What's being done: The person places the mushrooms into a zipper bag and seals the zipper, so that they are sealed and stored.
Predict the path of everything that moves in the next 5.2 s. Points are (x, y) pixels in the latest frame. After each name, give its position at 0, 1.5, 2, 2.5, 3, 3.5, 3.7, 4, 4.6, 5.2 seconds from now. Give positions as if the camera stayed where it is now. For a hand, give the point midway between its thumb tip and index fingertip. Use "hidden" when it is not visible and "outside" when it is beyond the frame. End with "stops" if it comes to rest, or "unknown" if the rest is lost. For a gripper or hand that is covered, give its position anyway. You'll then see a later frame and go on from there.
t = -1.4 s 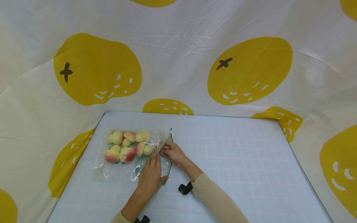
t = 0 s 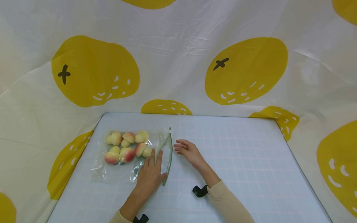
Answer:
left hand: (162, 164) (163, 131) (164, 124) (167, 129) (168, 131) stops
right hand: (176, 146) (184, 142) (183, 139) (179, 137) (173, 132) (172, 134) (171, 134) (171, 134) (171, 136) (171, 138)

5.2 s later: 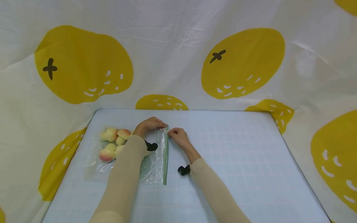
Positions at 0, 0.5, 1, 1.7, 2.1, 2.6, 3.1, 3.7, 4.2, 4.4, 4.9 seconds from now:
right hand: (167, 134) (168, 136) (168, 137) (167, 139) (168, 141) (168, 142) (168, 144) (168, 147) stops

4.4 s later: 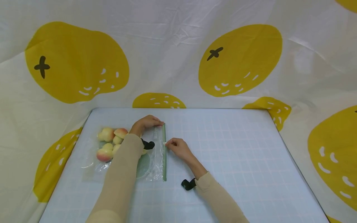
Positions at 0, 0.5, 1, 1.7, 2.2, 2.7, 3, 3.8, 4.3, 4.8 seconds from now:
right hand: (165, 146) (165, 148) (165, 151) (165, 155) (165, 159) (165, 164) (164, 166) (165, 177) (165, 183) (165, 183)

